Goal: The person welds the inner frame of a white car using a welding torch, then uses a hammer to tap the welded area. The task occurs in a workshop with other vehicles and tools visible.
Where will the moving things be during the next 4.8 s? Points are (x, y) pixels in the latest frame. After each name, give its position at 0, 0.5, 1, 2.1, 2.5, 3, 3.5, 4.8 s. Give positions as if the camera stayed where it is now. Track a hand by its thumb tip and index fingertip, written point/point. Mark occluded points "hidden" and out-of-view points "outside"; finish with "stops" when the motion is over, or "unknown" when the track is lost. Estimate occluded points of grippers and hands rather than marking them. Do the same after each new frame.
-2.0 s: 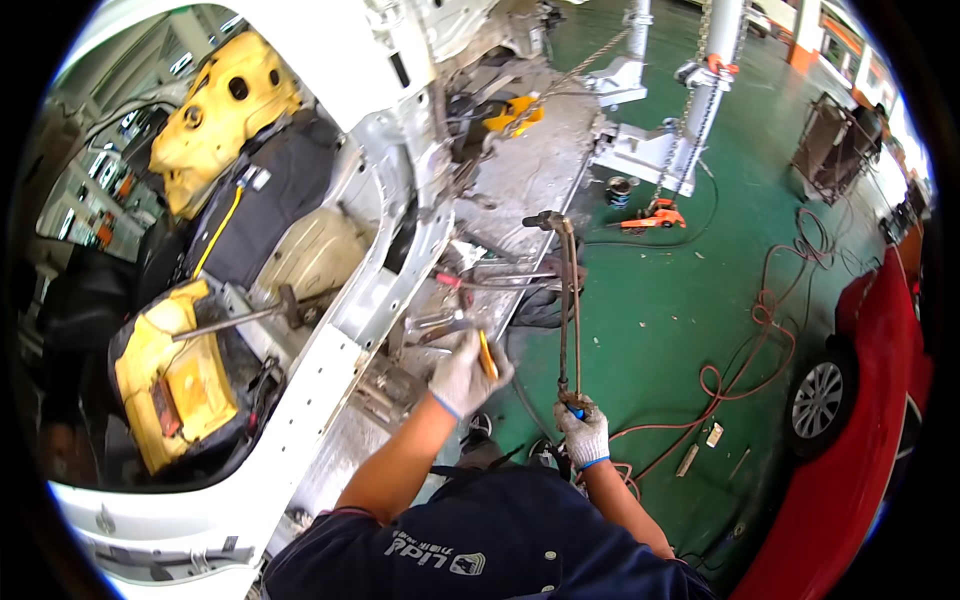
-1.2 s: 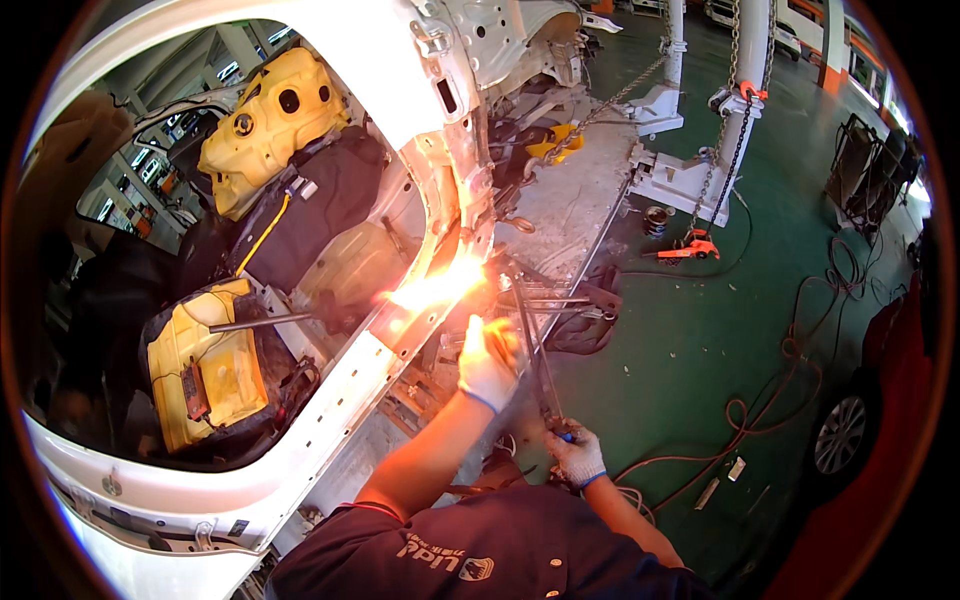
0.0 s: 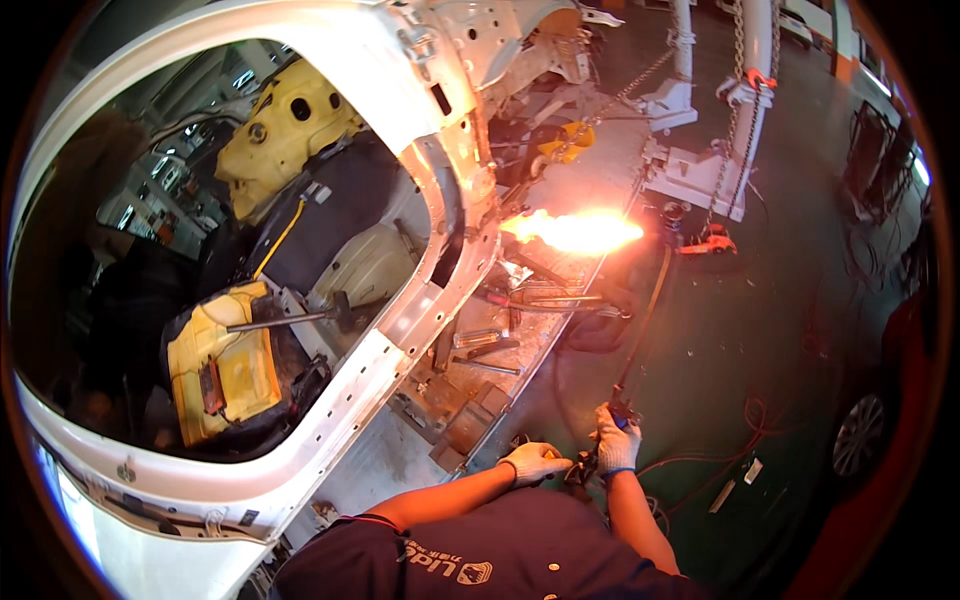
long metal welding torch: (638, 348) (677, 329) (630, 340) (545, 265) (545, 266) (546, 271) (545, 279) (522, 286)
small yellow lighter: (549, 453) (560, 452) (578, 452) (451, 460) (444, 469) (437, 478) hidden hidden
red gas hose: (675, 465) (581, 491) hidden (468, 456) (478, 458) (484, 458) (478, 457) (458, 448)
left hand: (569, 464)/(557, 464) (579, 460)/(573, 464) (585, 465)/(585, 462) (460, 460)/(463, 466) (453, 466)/(457, 471) (446, 473)/(452, 479) (447, 524)/(453, 532) (436, 518)/(442, 527)
right hand: (616, 415)/(608, 407) (653, 393)/(639, 390) (602, 408)/(603, 411) (561, 332)/(576, 330) (562, 329)/(578, 325) (559, 333)/(575, 332) (552, 335)/(567, 336) (527, 341)/(544, 345)

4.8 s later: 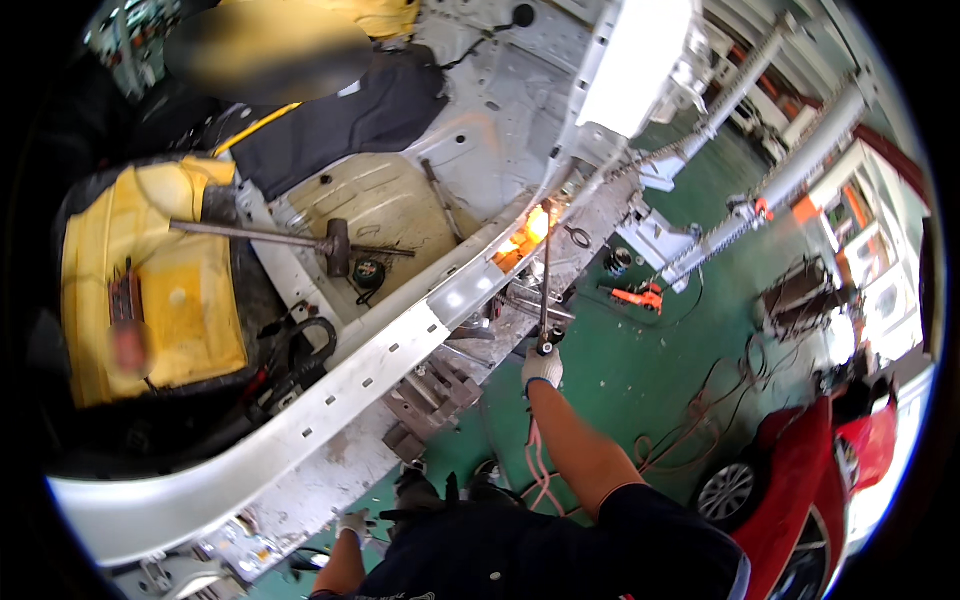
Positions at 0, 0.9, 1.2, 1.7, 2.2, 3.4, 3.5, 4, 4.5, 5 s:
long metal welding torch: (545, 292) (533, 304) (531, 309) (543, 312) (546, 300) (542, 292) (543, 292) (534, 279) stops
red gas hose: (537, 465) (632, 477) (628, 479) (638, 480) (545, 465) (482, 455) (481, 454) (475, 448) (471, 448) (446, 444)
left hand: (368, 507)/(370, 515) (384, 513)/(385, 510) (400, 517)/(400, 509) (405, 521)/(405, 511) (417, 512)/(415, 500) (405, 485)/(403, 476) (405, 478)/(402, 472) (435, 455)/(433, 440) (490, 428)/(484, 434) (470, 413)/(467, 417)
right hand: (536, 348)/(546, 354) (531, 357)/(538, 359) (528, 358)/(534, 360) (536, 361)/(542, 362) (540, 354)/(550, 355) (514, 340)/(515, 349) (514, 337)/(513, 347) (499, 332)/(502, 335) (503, 346)/(506, 322) (503, 328)/(515, 315)

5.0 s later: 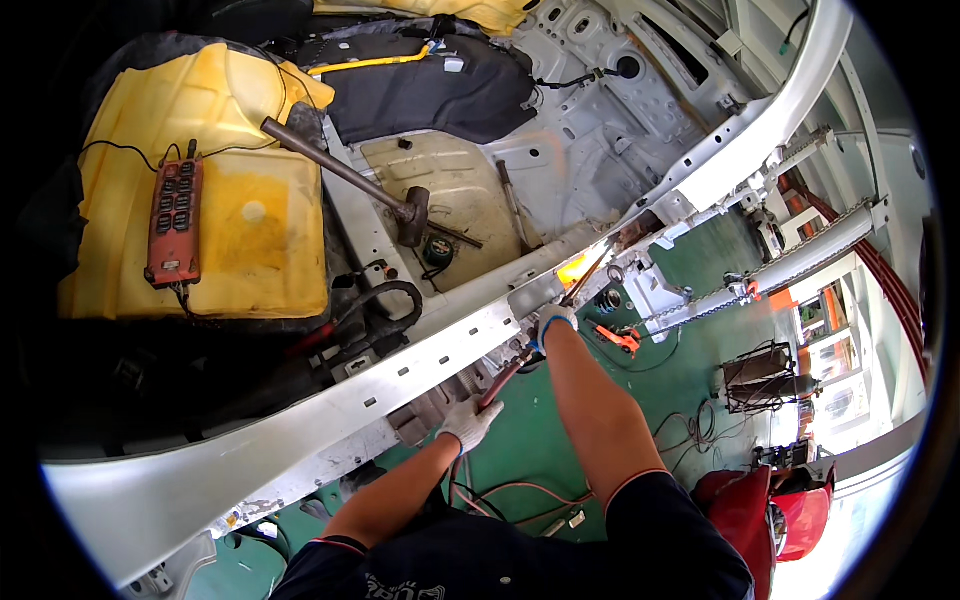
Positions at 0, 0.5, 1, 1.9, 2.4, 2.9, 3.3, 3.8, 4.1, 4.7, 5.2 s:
right hand: (533, 333)/(544, 324) (541, 339)/(547, 332) (539, 334)/(548, 326) (542, 324)/(549, 322) (538, 320)/(547, 314) (543, 328)/(550, 319) (543, 333)/(549, 320) (540, 332)/(546, 324) (539, 333)/(545, 322) (541, 327)/(547, 319) (536, 305)/(534, 302)

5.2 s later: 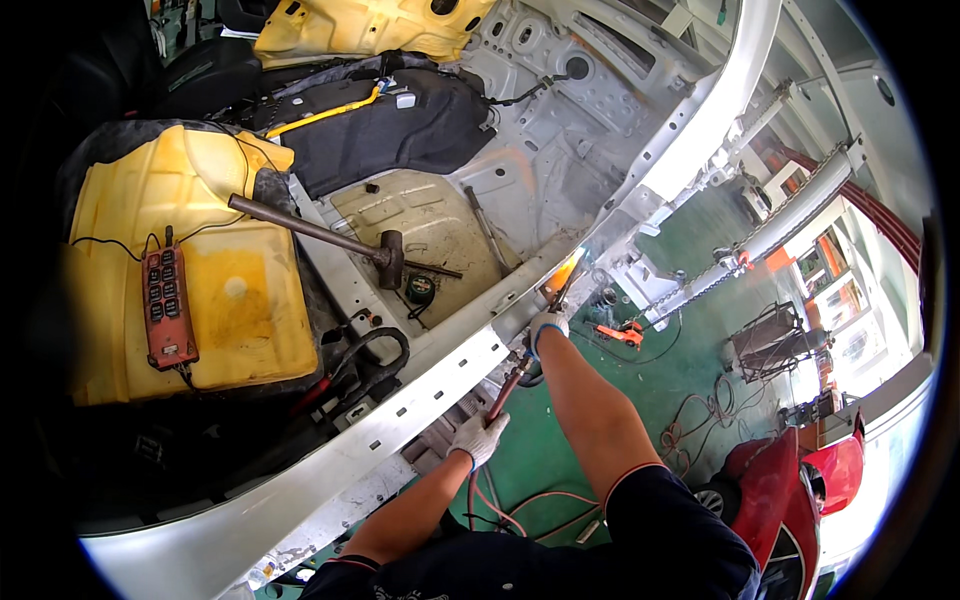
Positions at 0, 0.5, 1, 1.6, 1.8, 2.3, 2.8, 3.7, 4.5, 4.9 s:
red gas hose: (478, 444) (471, 445) (484, 452) (481, 452) (479, 450) (484, 448) (482, 449) (497, 452) (481, 450) (488, 452)
left hand: (506, 418)/(498, 424) (499, 420)/(493, 422) (513, 426)/(506, 430) (509, 427)/(503, 434) (507, 425)/(501, 433) (511, 420)/(507, 427) (511, 422)/(508, 427) (529, 432)/(518, 437) (516, 426)/(509, 431) (519, 426)/(514, 436)
right hand: (534, 321)/(532, 318) (520, 332)/(523, 325) (533, 343)/(541, 334) (528, 334)/(533, 334) (529, 334)/(534, 333) (532, 320)/(537, 325) (531, 343)/(538, 335) (553, 348)/(556, 337) (546, 340)/(552, 330) (542, 341)/(548, 334)

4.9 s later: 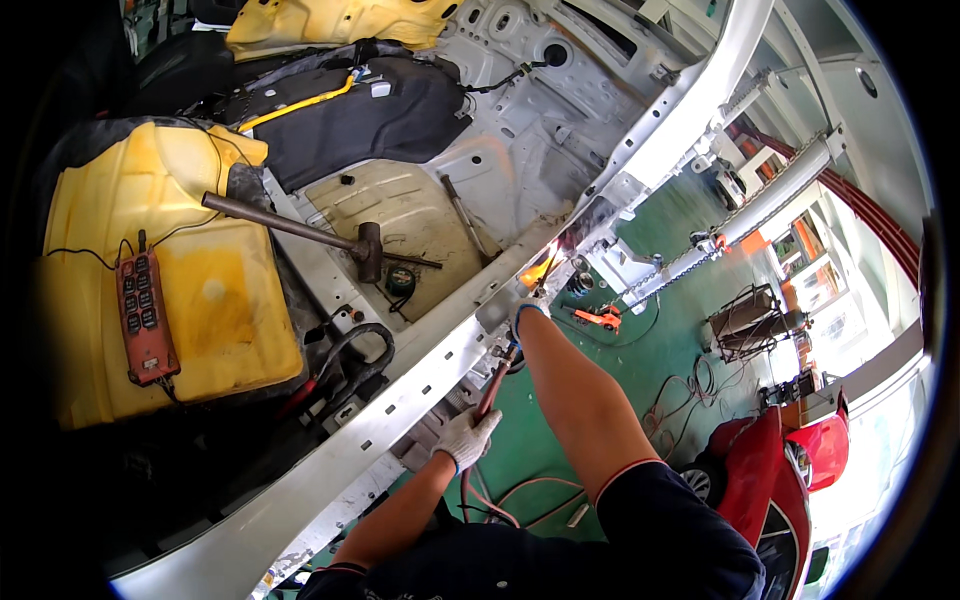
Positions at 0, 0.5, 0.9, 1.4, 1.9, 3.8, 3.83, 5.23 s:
long metal welding torch: (534, 294) (524, 292) (531, 292) (531, 289) (534, 293) (576, 364) (573, 360) (545, 319)
red gas hose: (470, 442) (462, 441) (470, 442) (472, 443) (478, 444) (616, 437) (616, 435) (620, 416)
left hand: (498, 414)/(494, 424) (489, 413)/(483, 421) (501, 417)/(490, 423) (502, 416)/(490, 422) (505, 420)/(492, 426) (734, 85)/(711, 37) (736, 66)/(711, 16) (697, 50)/(672, 43)
right hand: (512, 327)/(517, 319) (501, 324)/(505, 316) (511, 320)/(511, 323) (512, 329)/(513, 328) (517, 337)/(519, 329) (575, 388)/(569, 390) (572, 386)/(566, 387) (554, 348)/(549, 359)

